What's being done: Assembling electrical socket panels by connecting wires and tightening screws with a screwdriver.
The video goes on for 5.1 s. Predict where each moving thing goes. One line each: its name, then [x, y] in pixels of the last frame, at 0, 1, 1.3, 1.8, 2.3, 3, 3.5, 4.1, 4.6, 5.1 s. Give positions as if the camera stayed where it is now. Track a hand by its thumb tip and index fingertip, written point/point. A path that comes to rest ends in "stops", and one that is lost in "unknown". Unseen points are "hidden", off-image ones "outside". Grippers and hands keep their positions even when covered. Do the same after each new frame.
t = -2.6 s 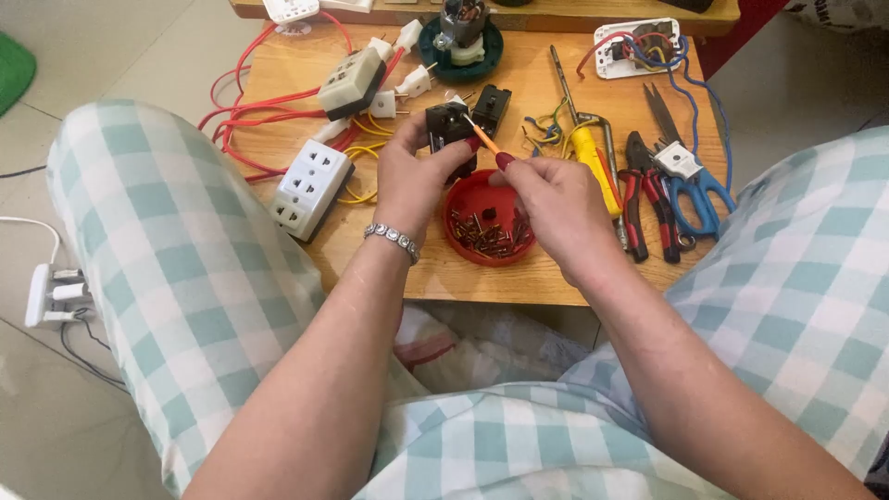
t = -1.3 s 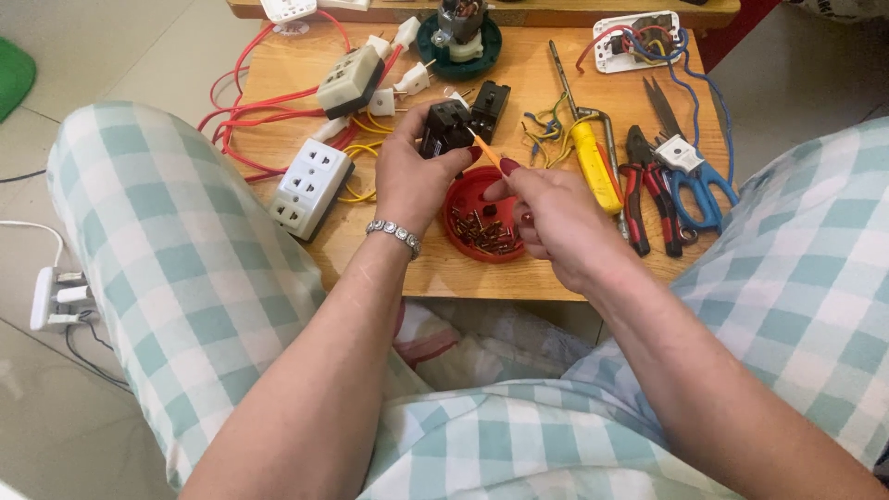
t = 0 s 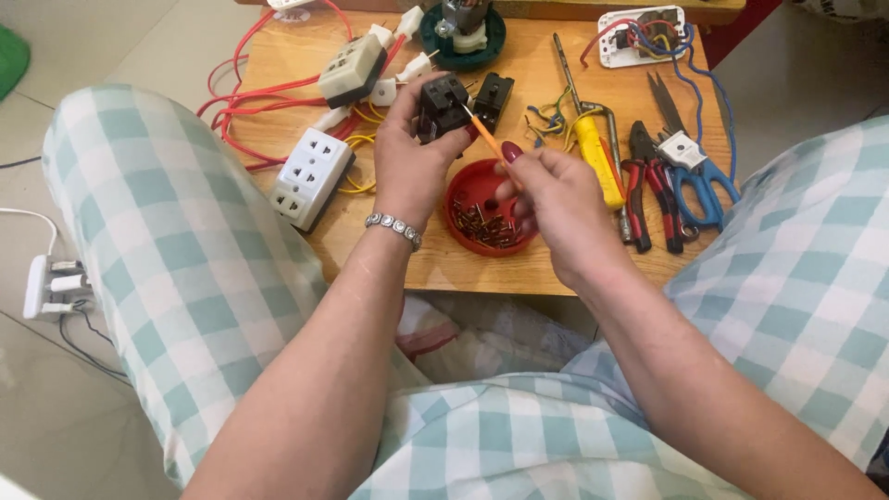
orange tester screwdriver: [497, 150] [489, 167] [489, 163] stops
right hand: [516, 160]/[501, 173] [508, 168]/[473, 189] [498, 170]/[480, 191] [497, 170]/[477, 191] [502, 161]/[476, 189] [492, 183]/[490, 171] [492, 174]/[492, 169] [501, 170]/[484, 180] [504, 157]/[485, 186] [507, 165]/[482, 189]

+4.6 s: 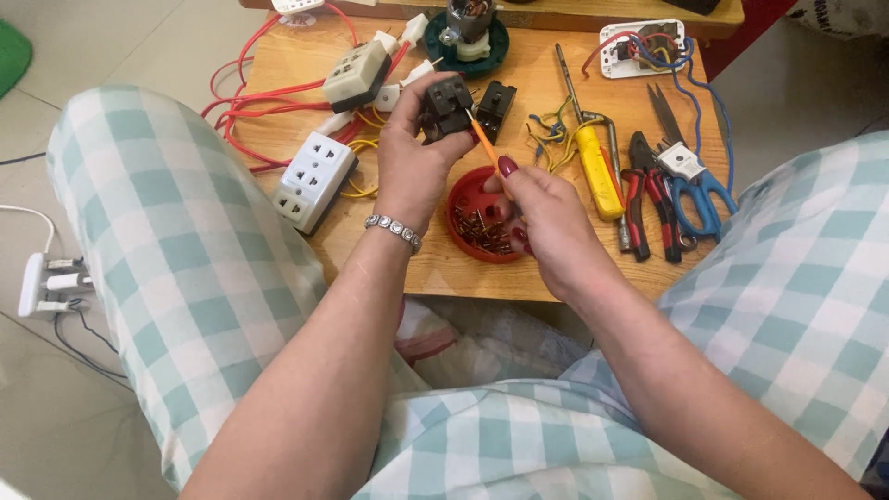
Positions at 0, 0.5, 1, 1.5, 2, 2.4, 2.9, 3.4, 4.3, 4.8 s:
orange tester screwdriver: [495, 161] [495, 165] [500, 170] [503, 161] [507, 166] [507, 164] [513, 168] [523, 153] [522, 165] [520, 161]
black breaker block: [446, 108] [449, 117] [454, 120] [465, 118] [465, 119] [471, 118] [472, 120] [463, 121] [466, 149] [469, 152]
left hand: [472, 142]/[454, 79] [470, 149]/[457, 90] [473, 153]/[462, 94] [481, 155]/[470, 97] [482, 156]/[475, 97] [483, 157]/[475, 98] [487, 158]/[476, 97] [491, 130]/[467, 102] [452, 99]/[456, 120] [458, 111]/[455, 123]
right hand: [509, 164]/[490, 192] [511, 172]/[487, 195] [515, 170]/[501, 194] [509, 172]/[495, 200] [515, 161]/[506, 194] [514, 164]/[497, 202] [522, 162]/[527, 195] [530, 144]/[520, 180] [513, 163]/[497, 173] [490, 166]/[496, 177]

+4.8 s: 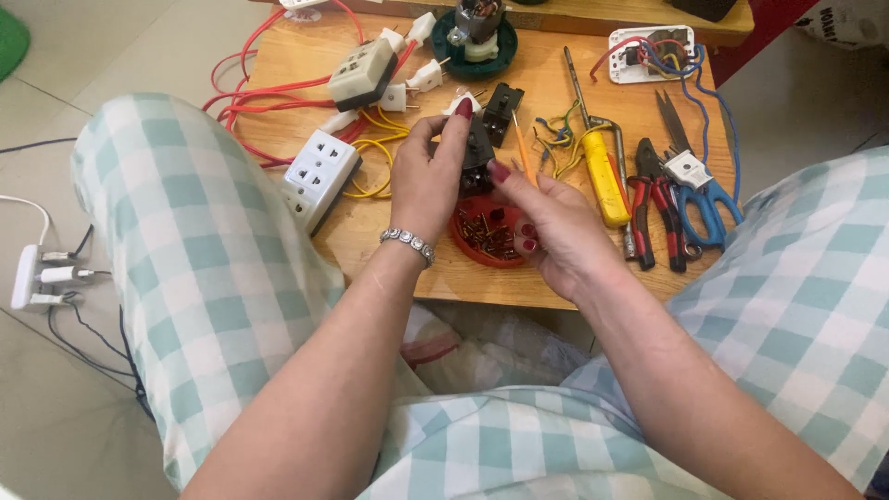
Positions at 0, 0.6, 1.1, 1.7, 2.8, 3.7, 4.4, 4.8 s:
orange tester screwdriver: [528, 164] [521, 152] [604, 142] [586, 107] [503, 74] [520, 142] [521, 162] [519, 165]
black breaker block: [475, 153] [487, 150] [564, 124] [530, 119] stops
black breaker block: [501, 111] [501, 111] [501, 111] [501, 111] [476, 119] [444, 133] [462, 150] [463, 150]
left hand: [467, 112]/[462, 123] [480, 115]/[476, 128] [470, 137]/[479, 148] [451, 111]/[458, 114] [440, 97]/[458, 128] [461, 127]/[443, 112] [487, 154]/[460, 126] [488, 160]/[460, 127]
right hand: [498, 168]/[502, 179] [510, 162]/[501, 161] [565, 126]/[584, 145] [564, 112]/[566, 113] [483, 96]/[485, 84] [536, 167]/[524, 150] [535, 184]/[523, 166] [534, 184]/[521, 164]

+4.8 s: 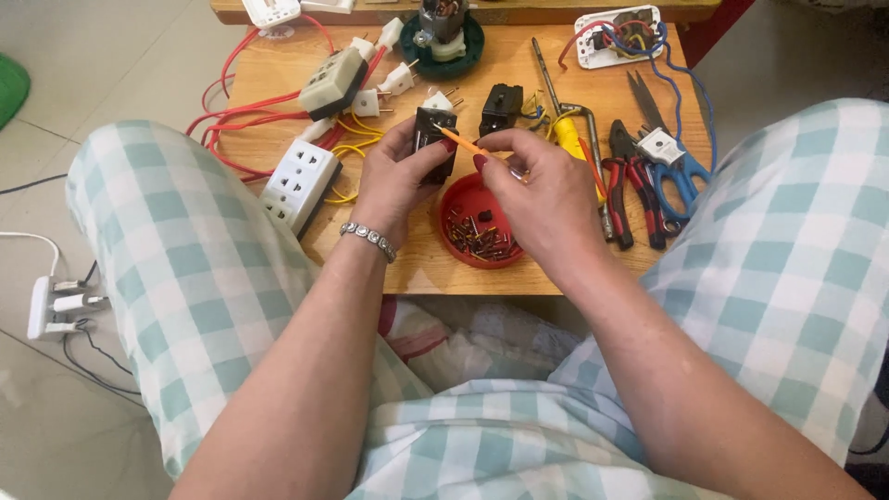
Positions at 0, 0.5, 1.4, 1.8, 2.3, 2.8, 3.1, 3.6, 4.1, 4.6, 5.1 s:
left hand: [452, 149]/[426, 120] [465, 157]/[445, 121] [453, 149]/[431, 125] [454, 146]/[432, 121] [455, 141]/[430, 117] [455, 141]/[428, 116] [455, 141]/[430, 117] [453, 146]/[426, 113] stops
right hand: [491, 167]/[478, 149] [504, 175]/[492, 155] [494, 170]/[486, 157] [490, 171]/[475, 156] [491, 164]/[476, 157] [495, 162]/[481, 156] [494, 162]/[482, 157] [501, 156]/[491, 162] [503, 164]/[493, 166] [501, 170]/[504, 161] [497, 177]/[498, 179]

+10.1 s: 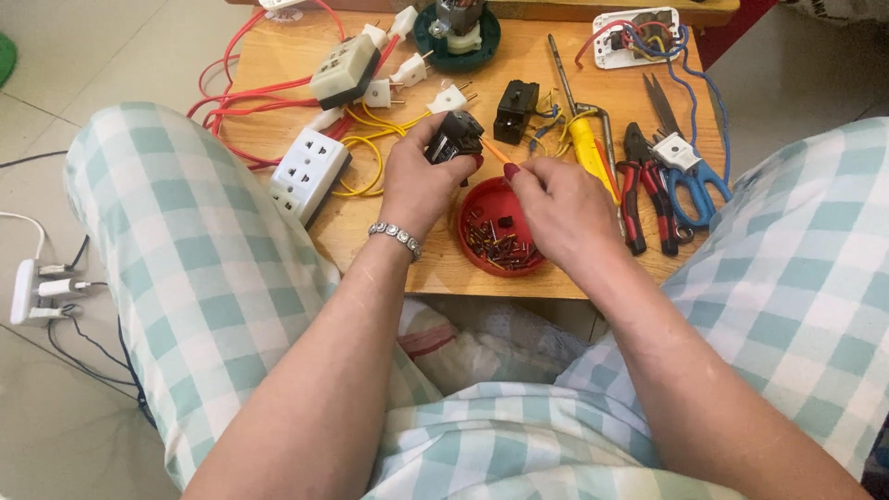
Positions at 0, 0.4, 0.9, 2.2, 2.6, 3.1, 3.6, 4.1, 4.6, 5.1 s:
left hand: [474, 165]/[453, 119] [473, 163]/[455, 120] [474, 166]/[455, 118] [473, 160]/[441, 138] [472, 163]/[444, 138] [471, 167]/[445, 129] [473, 163]/[453, 121] [472, 165]/[454, 119] [473, 168]/[453, 121] [475, 172]/[457, 128]
right hand: [519, 175]/[510, 181] [520, 175]/[513, 185] [524, 181]/[507, 192] [510, 179]/[501, 170] [509, 178]/[499, 172] [515, 179]/[503, 181] [513, 166]/[523, 190] [512, 181]/[496, 176] [509, 177]/[492, 179] [510, 183]/[498, 171]

